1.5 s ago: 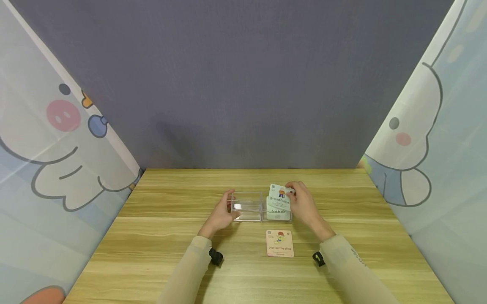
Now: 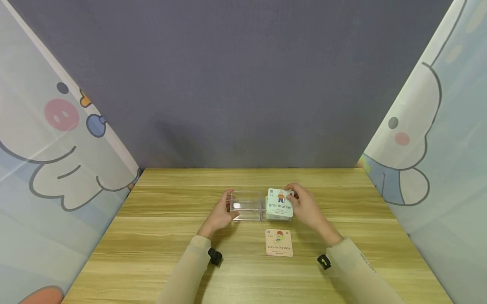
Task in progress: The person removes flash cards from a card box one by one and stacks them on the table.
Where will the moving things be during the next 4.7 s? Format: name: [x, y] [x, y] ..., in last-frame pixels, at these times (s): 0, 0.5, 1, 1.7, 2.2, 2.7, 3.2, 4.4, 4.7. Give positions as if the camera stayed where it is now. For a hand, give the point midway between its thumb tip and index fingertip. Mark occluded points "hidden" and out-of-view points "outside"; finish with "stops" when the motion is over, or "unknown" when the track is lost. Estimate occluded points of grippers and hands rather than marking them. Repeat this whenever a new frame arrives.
pale green grandfather flash card: [280, 203] [279, 208] [279, 213] [280, 225] [281, 231] [280, 236] [279, 240] stops
right hand: [287, 196] [286, 201] [285, 207] [285, 220] [286, 224] [285, 231] [284, 233] [284, 237] [284, 238]

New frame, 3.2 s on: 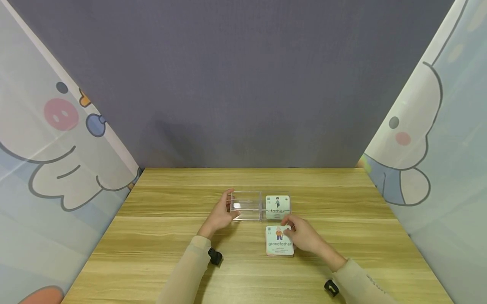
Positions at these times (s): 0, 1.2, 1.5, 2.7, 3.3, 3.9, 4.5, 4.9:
right hand: [284, 233] [284, 237] [284, 238] [286, 230] [283, 218] [281, 206] stops

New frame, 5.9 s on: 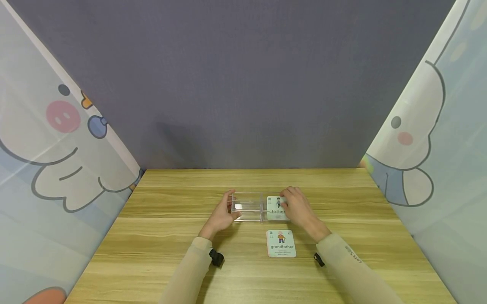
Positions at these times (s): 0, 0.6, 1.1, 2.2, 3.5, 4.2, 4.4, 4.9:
pale green father flash card: [279, 208] [278, 206] [279, 204] [282, 197] [281, 204] [282, 211] [281, 212] [281, 217]
right hand: [282, 203] [282, 201] [283, 200] [286, 193] [285, 198] [285, 205] [285, 206] [285, 212]

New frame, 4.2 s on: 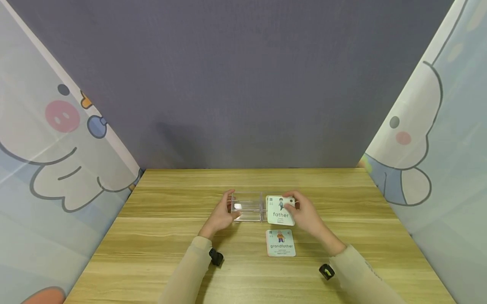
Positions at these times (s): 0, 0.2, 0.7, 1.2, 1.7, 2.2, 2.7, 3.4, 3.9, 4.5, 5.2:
pale green father flash card: [281, 210] [281, 212] [280, 217] [282, 220] [283, 225] [283, 229] [282, 234] [280, 238] [280, 239] stops
right hand: [285, 204] [284, 205] [284, 211] [285, 214] [286, 219] [286, 224] [284, 228] [282, 232] [281, 233] [282, 237] [283, 239]

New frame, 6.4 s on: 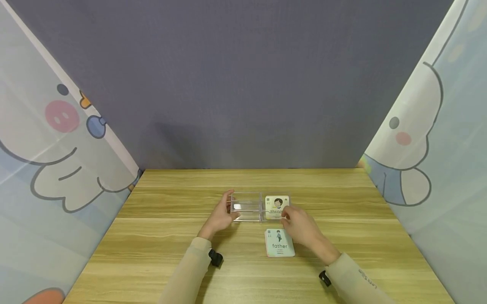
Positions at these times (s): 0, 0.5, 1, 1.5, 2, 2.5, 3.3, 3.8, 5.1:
right hand: [283, 225] [284, 219] [285, 213] [285, 208] [285, 204] stops

